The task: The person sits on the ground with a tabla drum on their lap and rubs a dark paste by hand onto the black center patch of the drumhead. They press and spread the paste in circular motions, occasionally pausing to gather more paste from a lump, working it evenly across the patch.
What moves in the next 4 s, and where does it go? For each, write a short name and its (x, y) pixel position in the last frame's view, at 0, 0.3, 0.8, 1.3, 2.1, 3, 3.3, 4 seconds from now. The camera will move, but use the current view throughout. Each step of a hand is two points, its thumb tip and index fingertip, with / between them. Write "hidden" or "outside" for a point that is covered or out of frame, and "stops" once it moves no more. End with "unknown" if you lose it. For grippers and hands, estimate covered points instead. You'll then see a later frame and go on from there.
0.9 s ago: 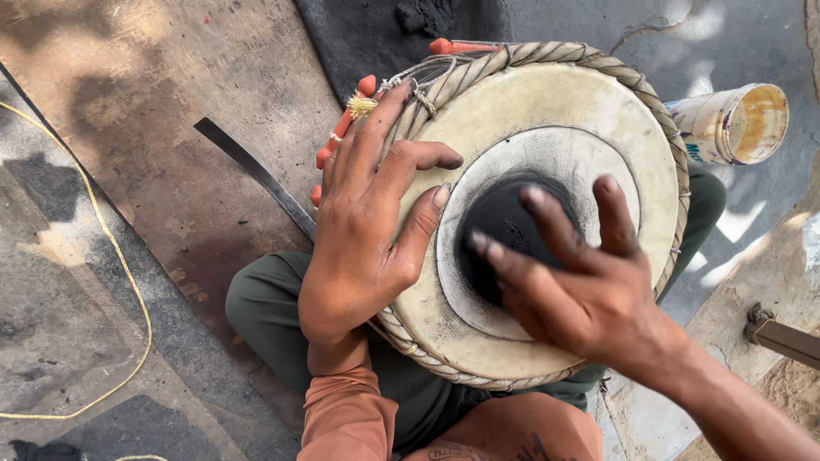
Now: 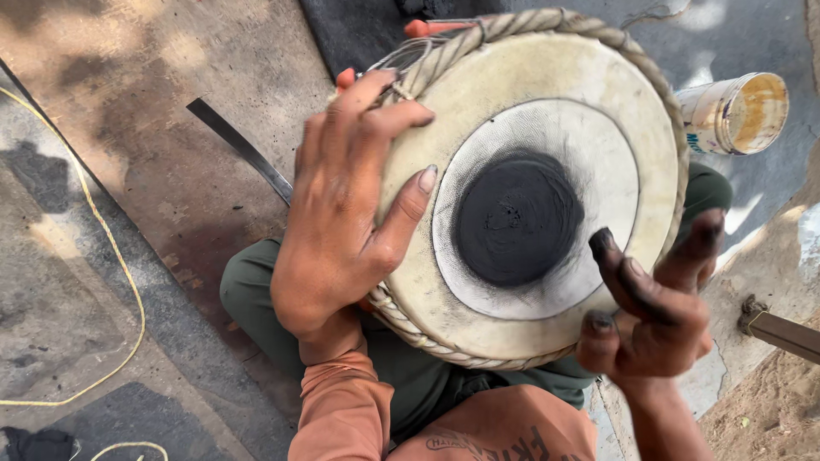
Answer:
tabla drum with black center patch: (523, 192) (519, 177) (515, 170) (514, 168) (522, 171) (522, 170) (521, 172) (515, 174)
left hand: (427, 174)/(416, 111) (385, 142)/(319, 88) (444, 170)/(430, 118) (439, 165)/(436, 127) (432, 179)/(415, 137) (449, 183)/(401, 115) (450, 180)/(412, 118) (453, 183)/(430, 143)
right hand: (619, 280)/(639, 237) (566, 301)/(547, 257) (553, 261)/(542, 231) (549, 262)/(528, 238) (611, 255)/(623, 224) (584, 251)/(576, 219) (555, 258)/(543, 231) (591, 249)/(594, 223)

